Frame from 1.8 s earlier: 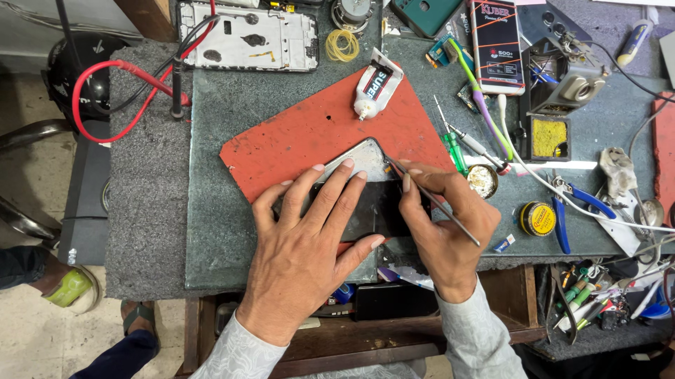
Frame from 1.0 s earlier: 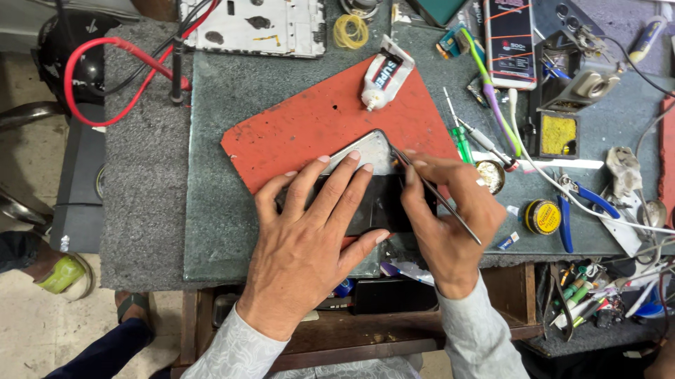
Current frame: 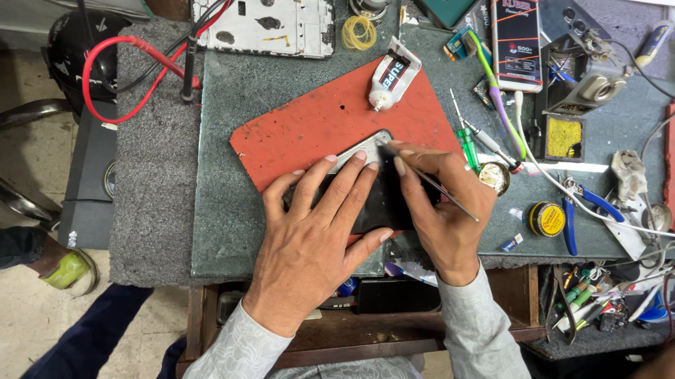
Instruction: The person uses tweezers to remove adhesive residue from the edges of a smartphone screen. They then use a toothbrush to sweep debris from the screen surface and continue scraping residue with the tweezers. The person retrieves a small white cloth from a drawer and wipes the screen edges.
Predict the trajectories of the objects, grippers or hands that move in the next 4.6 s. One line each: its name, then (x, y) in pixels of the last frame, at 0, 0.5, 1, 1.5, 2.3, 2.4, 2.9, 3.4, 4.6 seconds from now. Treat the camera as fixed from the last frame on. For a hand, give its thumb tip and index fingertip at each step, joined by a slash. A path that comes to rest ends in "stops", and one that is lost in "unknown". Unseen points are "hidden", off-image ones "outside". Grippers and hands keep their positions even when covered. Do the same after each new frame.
metal tweezers: (432, 182) (438, 179) (441, 178) (440, 182) (459, 175) (477, 189) (511, 241) (509, 229) (519, 227)
black smartphone screen: (372, 200) (372, 200) (372, 200) (372, 200) (372, 200) (372, 200) (372, 200) (372, 200) (358, 174)
left hand: (390, 236)/(366, 169) (390, 238)/(368, 169) (392, 239)/(367, 170) (391, 239)/(366, 170) (392, 241)/(369, 171) (390, 238)/(368, 170) (350, 217)/(370, 192) (409, 154)/(404, 142) (384, 210)/(357, 142)
right hand: (400, 164)/(406, 160) (410, 160)/(414, 154) (411, 159)/(418, 153) (415, 161)/(422, 159) (432, 154)/(443, 153) (441, 165)/(451, 167) (484, 229)/(483, 229) (490, 215)/(491, 210) (503, 213)/(502, 207)

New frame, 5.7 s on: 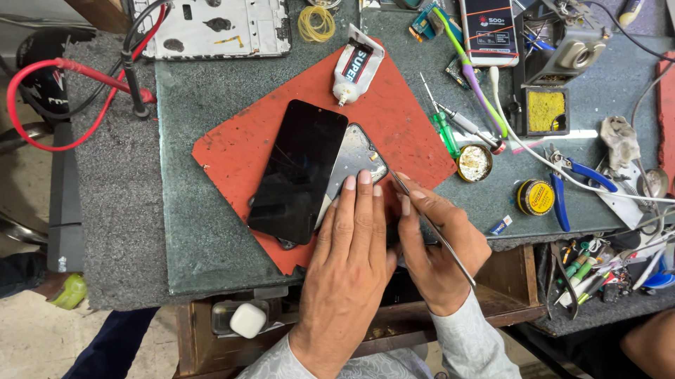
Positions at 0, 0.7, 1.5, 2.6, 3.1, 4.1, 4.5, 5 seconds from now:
metal tweezers: (433, 228) (422, 226) (429, 216) (436, 207) (425, 190) (395, 151) (422, 163) (410, 158)
black smartphone screen: (298, 172) (298, 172) (298, 172) (298, 172) (296, 173) (314, 180) (311, 203) (343, 206)
silver phone body frame: (343, 174) (343, 174) (343, 174) (343, 174) (343, 174) (355, 183) (349, 203) (347, 172)
left hand: (397, 247)/(373, 185) (383, 241)/(375, 186) (397, 253)/(372, 185) (392, 252)/(370, 186) (319, 199)/(254, 138) (327, 218)/(281, 151) (334, 215)/(321, 187) (359, 246)/(367, 227)
right hand: (406, 200)/(419, 196) (403, 197)/(407, 188) (404, 187)/(409, 180) (407, 190)/(412, 182) (412, 213)/(394, 186) (350, 209)/(394, 159) (369, 196)/(397, 162) (397, 195)/(381, 172)

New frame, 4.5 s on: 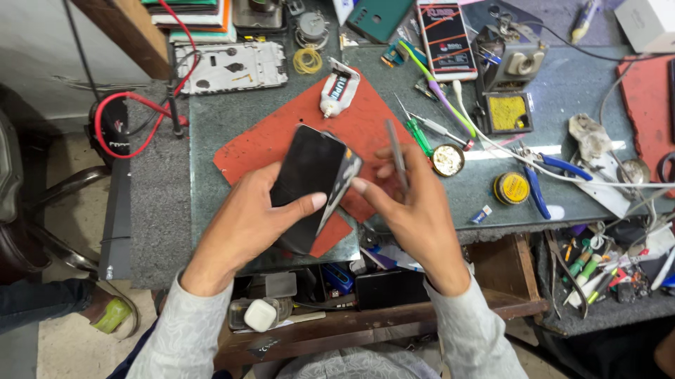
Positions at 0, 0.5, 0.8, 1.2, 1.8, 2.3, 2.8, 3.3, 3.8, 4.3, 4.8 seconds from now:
metal tweezers: (398, 156) (389, 154) (369, 139) (361, 163) (345, 206) (339, 207) (338, 209) (336, 213) (336, 210) (333, 203) (348, 202)
black smartphone screen: (307, 187) (336, 190) (353, 196) (340, 178) stops
silver phone body frame: (337, 187) (336, 161) (338, 173) (318, 160) stops
left hand: (325, 196)/(317, 178) (347, 222)/(356, 211) (363, 272)/(369, 249) (294, 218)/(265, 169) (281, 198)/(278, 170) (294, 230)/(278, 172) (301, 231)/(278, 171) stops
right hand: (355, 184)/(379, 157) (379, 183)/(368, 169) (367, 168)/(352, 161) (374, 107)/(378, 128) (324, 199)/(321, 184) (317, 200)/(314, 189) (316, 202)/(316, 195) (313, 202)/(315, 197) (313, 200)/(314, 193) (314, 193)/(317, 187) (323, 184)/(333, 188)

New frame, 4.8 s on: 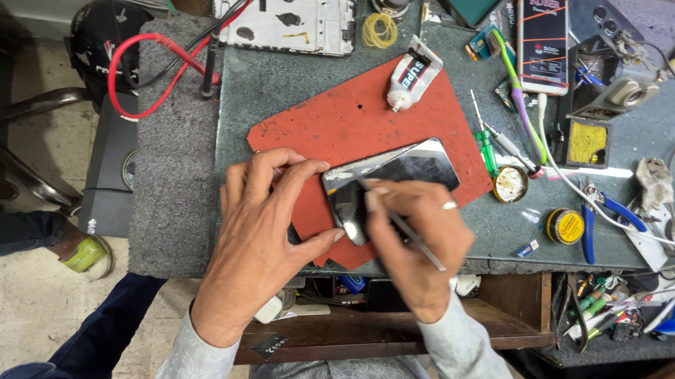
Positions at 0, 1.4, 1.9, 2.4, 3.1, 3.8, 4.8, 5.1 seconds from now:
metal tweezers: (401, 224) (477, 179) (486, 169) (543, 175) (502, 181) (478, 143) (466, 149) (469, 149)
left hand: (332, 239)/(317, 164) (339, 240)/(315, 164) (389, 247)/(371, 172) (392, 241)/(385, 166) (294, 205)/(312, 166) (346, 159)/(369, 151) stops
right hand: (372, 196)/(386, 205) (436, 162)/(443, 154) (448, 154)/(457, 151) (502, 159)/(511, 161) (463, 173)/(466, 170) (439, 138)/(443, 141) (433, 146)/(437, 143) (438, 146)/(442, 144)

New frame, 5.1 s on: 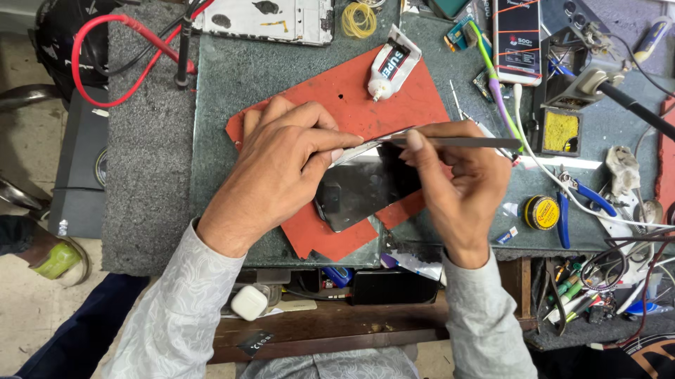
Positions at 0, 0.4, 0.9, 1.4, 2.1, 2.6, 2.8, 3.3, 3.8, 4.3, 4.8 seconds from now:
metal tweezers: (450, 142) (451, 144) (437, 144) (507, 148) (544, 173) (541, 175) (538, 175) (540, 178) (464, 156) (445, 153) (448, 153)
left hand: (327, 157)/(356, 148) (326, 158)/(355, 149) (327, 158)/(355, 148) (339, 156)/(355, 149) (375, 149)/(364, 144) (393, 156)/(385, 143) (424, 177)/(418, 153) (259, 114)/(283, 50) (338, 159)/(358, 148) (327, 158)/(360, 147) (323, 158)/(358, 150)
right hand: (420, 140)/(424, 138) (415, 138)/(419, 137) (413, 138)/(418, 135) (470, 130)/(469, 138) (493, 149)/(489, 146) (489, 150)/(487, 148) (485, 156)/(487, 151) (474, 156)/(481, 152) (411, 146)/(426, 144) (406, 144)/(423, 139) (406, 137)/(421, 137)

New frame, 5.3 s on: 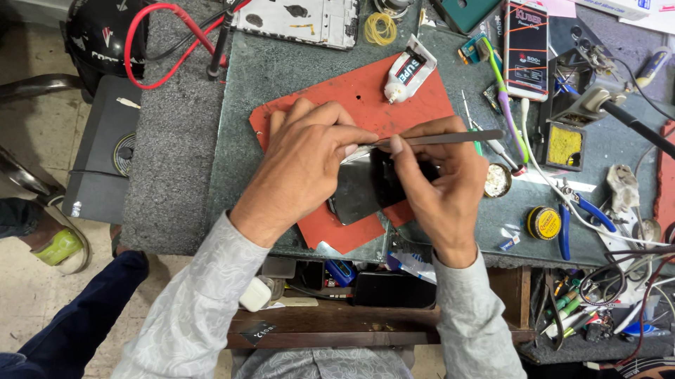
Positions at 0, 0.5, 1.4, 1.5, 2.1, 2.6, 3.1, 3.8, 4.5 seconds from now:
metal tweezers: (435, 139) (454, 136) (402, 150) (414, 150) (538, 175) (507, 174) stops
green and purple toothbrush: (504, 101) (504, 101) (504, 101) (504, 101) (504, 101) (504, 101) (504, 97) (454, 123) (424, 133)
left hand: (348, 150)/(371, 142) (332, 150)/(358, 128) (324, 147)/(356, 122) (324, 150)/(357, 123) (367, 151)/(363, 144) (323, 161)/(320, 117) (376, 238)/(359, 180) (364, 231)/(356, 200) (361, 231)/(354, 200)
right hand: (401, 143)/(417, 137) (410, 135)/(423, 131) (368, 152)/(378, 149) (376, 157)/(386, 152) (530, 163)/(527, 166) (529, 160)/(547, 159) (508, 104)/(521, 106) (472, 126)/(468, 112) (434, 131)/(433, 119)

